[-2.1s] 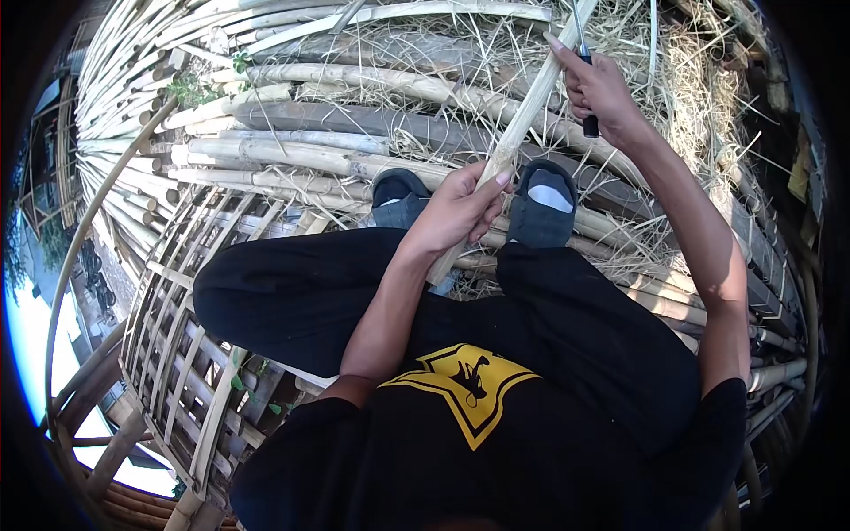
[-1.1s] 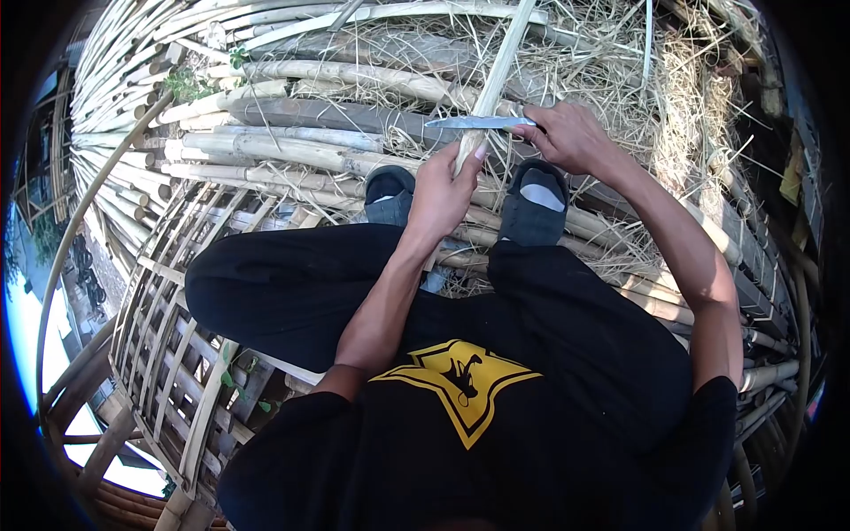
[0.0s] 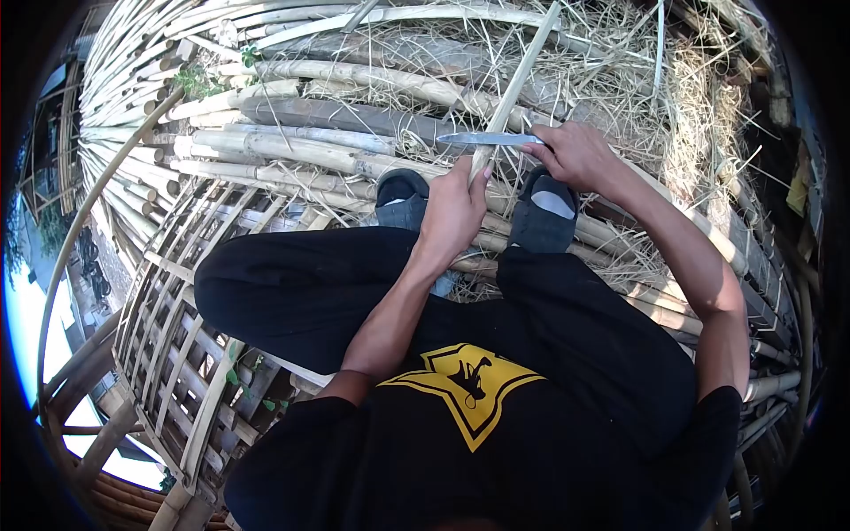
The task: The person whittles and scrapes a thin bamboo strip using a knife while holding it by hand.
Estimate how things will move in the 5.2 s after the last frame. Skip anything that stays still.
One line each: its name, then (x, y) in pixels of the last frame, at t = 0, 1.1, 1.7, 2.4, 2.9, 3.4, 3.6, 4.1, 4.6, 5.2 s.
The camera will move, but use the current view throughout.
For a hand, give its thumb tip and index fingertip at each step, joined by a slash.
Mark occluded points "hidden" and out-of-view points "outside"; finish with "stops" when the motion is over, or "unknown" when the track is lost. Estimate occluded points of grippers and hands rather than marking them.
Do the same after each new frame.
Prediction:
thin pale bamboo strip: (493, 133) (498, 143) (489, 126) (483, 126) (485, 135) (482, 125) (487, 124) (489, 131) (495, 128) (479, 116)
black-handled knife: (526, 139) (630, 64) (520, 147) (547, 103) (532, 124) (738, 30) (576, 79) (539, 117) (539, 119) (696, 22)
left hand: (483, 172)/(474, 179) (511, 198)/(489, 206) (493, 161)/(494, 180) (491, 154)/(489, 177) (494, 158)/(490, 179) (489, 156)/(489, 180) (494, 159)/(493, 180) (490, 161)/(487, 180) (493, 165)/(490, 182) (477, 159)/(476, 184)
right hand: (529, 136)/(548, 144) (626, 63)/(633, 88) (523, 154)/(546, 163) (551, 108)/(581, 133) (527, 131)/(548, 133) (729, 31)/(719, 52) (579, 89)/(592, 106) (541, 117)/(560, 123) (540, 125)/(557, 133) (700, 28)/(699, 40)

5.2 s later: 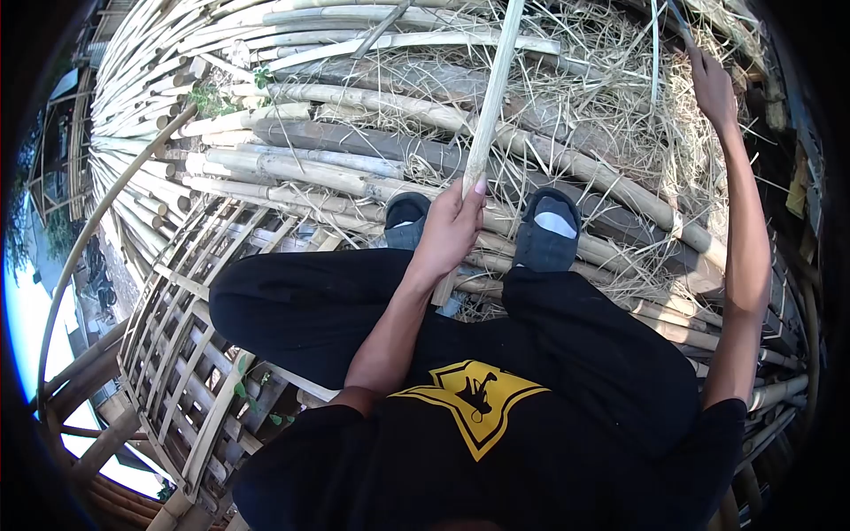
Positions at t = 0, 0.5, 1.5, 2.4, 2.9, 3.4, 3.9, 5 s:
thin pale bamboo strip: (482, 141) (497, 145) (493, 163) (496, 157) (503, 152) (531, 162) (501, 161) (487, 153)
black-handled knife: (687, 36) (529, 160) (556, 105) (540, 139) (685, 48) (577, 91) (531, 151) (536, 135)
left hand: (481, 182)/(480, 205) (497, 183)/(493, 204) (496, 190)/(497, 213) (503, 184)/(497, 203) (503, 193)/(499, 213) (519, 188)/(528, 195) (499, 180)/(507, 199) (488, 173)/(493, 194)
right hand: (691, 41)/(691, 54) (530, 166)/(547, 166) (562, 109)/(585, 130) (536, 147)/(557, 145) (685, 53)/(674, 76) (545, 93)/(568, 123) (533, 158)/(546, 161) (545, 141)/(565, 150)

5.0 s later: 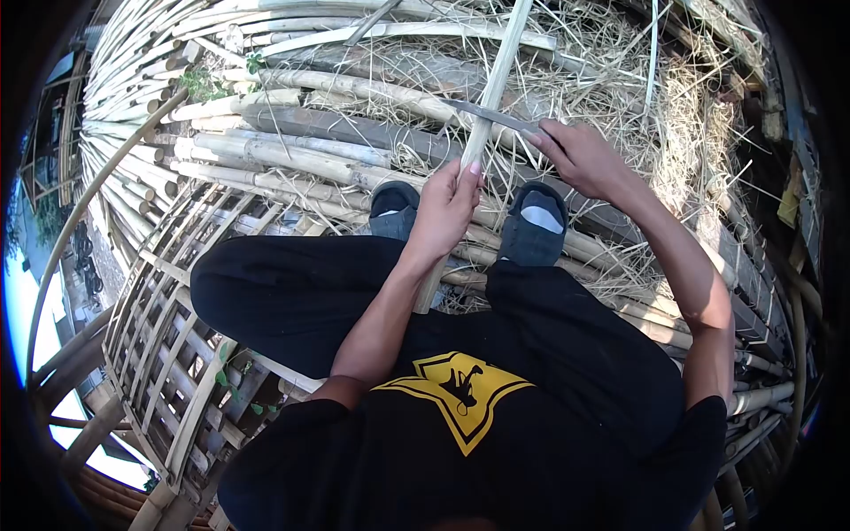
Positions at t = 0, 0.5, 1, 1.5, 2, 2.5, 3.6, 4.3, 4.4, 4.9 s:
black-handled knife: (526, 127) (540, 116) (552, 93) (534, 111) (623, 57) (541, 114) (519, 130) (546, 87) (574, 50) (557, 85)
right hand: (536, 134)/(555, 144) (538, 120)/(561, 118) (556, 102)/(574, 118) (533, 114)/(555, 110) (625, 69)/(633, 91) (542, 117)/(558, 117) (523, 137)/(534, 137) (544, 89)/(565, 85) (577, 55)/(593, 75) (561, 93)/(568, 98)

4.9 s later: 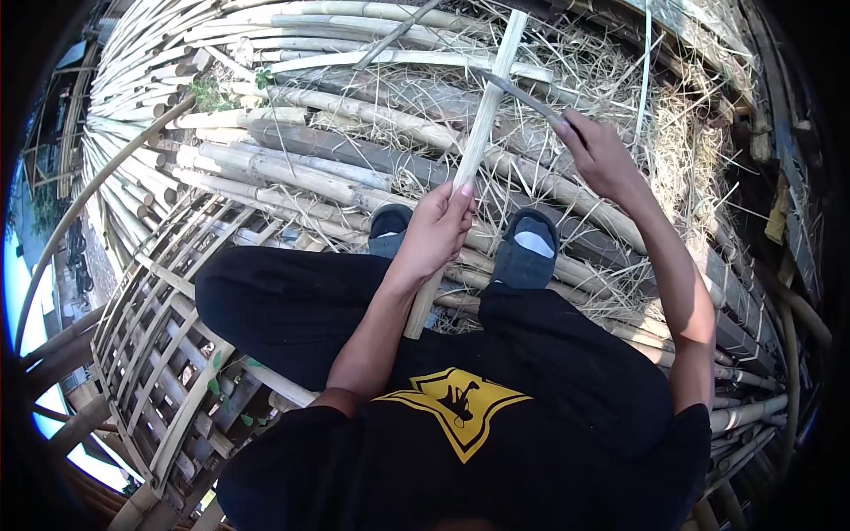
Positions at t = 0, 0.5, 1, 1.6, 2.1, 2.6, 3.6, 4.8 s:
thin pale bamboo strip: (469, 166) (470, 167) (461, 169) (469, 174) (478, 167) (513, 168) (473, 177) (470, 182)
black-handled knife: (552, 117) (536, 119) (649, 92) (530, 140) (660, 69) (563, 90) (503, 158) (518, 156)
left hand: (470, 184)/(471, 209) (473, 179)/(473, 204) (462, 188)/(465, 211) (468, 192)/(466, 215) (474, 193)/(474, 216) (512, 191)/(504, 184) (484, 168)/(489, 176) (487, 164)/(490, 183)
right hand: (556, 124)/(563, 129) (538, 123)/(557, 120) (650, 98)/(649, 112) (533, 148)/(550, 143) (654, 79)/(649, 102) (534, 92)/(539, 118) (507, 167)/(529, 168) (517, 165)/(526, 159)

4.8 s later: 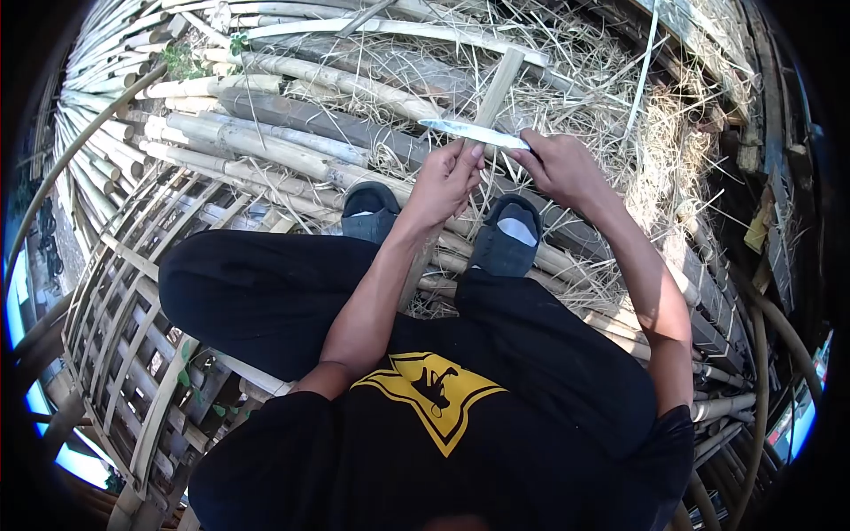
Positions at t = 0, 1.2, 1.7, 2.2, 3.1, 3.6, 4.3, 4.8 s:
thin pale bamboo strip: (460, 165) (456, 161) (468, 164) (455, 169) (482, 162) (574, 113) (497, 135) (499, 135)
black-handled knife: (513, 142) (510, 135) (547, 120) (790, 119) (553, 108) (674, 81) (535, 126) (535, 137)
left hand: (480, 148)/(481, 168) (475, 145)/(477, 169) (491, 147)/(489, 169) (474, 157)/(471, 176) (497, 157)/(503, 173) (511, 192)/(490, 196) (492, 169)/(490, 183) (483, 177)/(473, 172)
right hand: (512, 151)/(520, 145) (511, 146)/(530, 145) (542, 127)/(568, 118) (780, 115)/(761, 135) (513, 112)/(518, 131) (645, 66)/(643, 82) (529, 137)/(545, 148) (523, 142)/(541, 158)

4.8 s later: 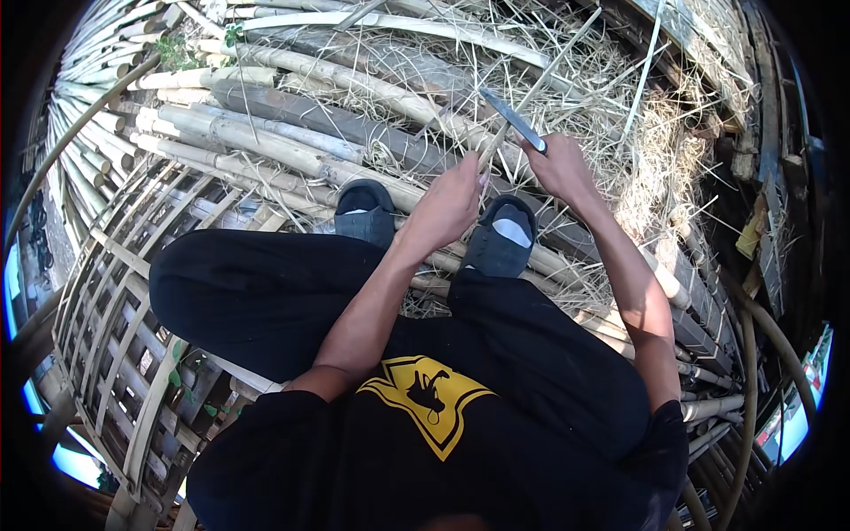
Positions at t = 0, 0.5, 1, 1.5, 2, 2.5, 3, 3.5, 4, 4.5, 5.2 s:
thin pale bamboo strip: (499, 137) (490, 141) (507, 144) (480, 144) (481, 146) (467, 149) (474, 160) (472, 160) (485, 160) (480, 156) (484, 163)
black-handled knife: (534, 139) (524, 151) (553, 123) (522, 150) (504, 166) (492, 143) (579, 130) (499, 152) (574, 133) (498, 168) (533, 142)
left hand: (482, 179)/(472, 173) (485, 163)/(467, 178) (499, 179)/(487, 186) (482, 169)/(476, 169) (486, 175)/(481, 183) (477, 159)/(468, 167) (485, 172)/(476, 183) (480, 170)/(468, 179) (497, 172)/(495, 189) (501, 201)/(484, 195) (476, 158)/(485, 168)
right hand: (523, 144)/(539, 160) (521, 154)/(525, 153) (518, 117)/(516, 128) (507, 158)/(521, 166) (503, 166)/(512, 175) (491, 139)/(504, 145) (568, 133)/(572, 154) (503, 154)/(509, 157) (564, 141)/(565, 152) (496, 172)/(508, 175) (526, 149)/(532, 161)

